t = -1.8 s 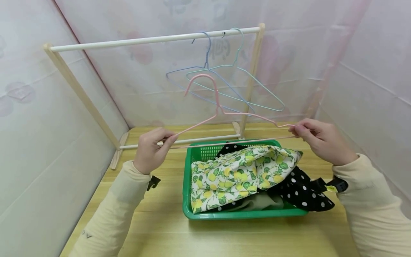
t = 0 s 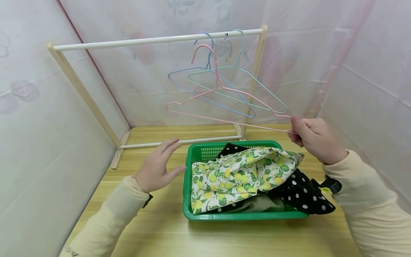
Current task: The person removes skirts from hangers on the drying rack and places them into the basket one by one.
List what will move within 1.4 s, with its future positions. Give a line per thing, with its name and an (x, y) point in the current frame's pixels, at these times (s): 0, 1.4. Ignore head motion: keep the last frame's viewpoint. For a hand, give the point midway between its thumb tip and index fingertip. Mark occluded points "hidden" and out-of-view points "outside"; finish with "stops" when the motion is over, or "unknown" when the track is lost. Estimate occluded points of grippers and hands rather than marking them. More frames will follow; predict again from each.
pink wire hanger: (220, 98) (200, 73)
right hand: (298, 130) (254, 104)

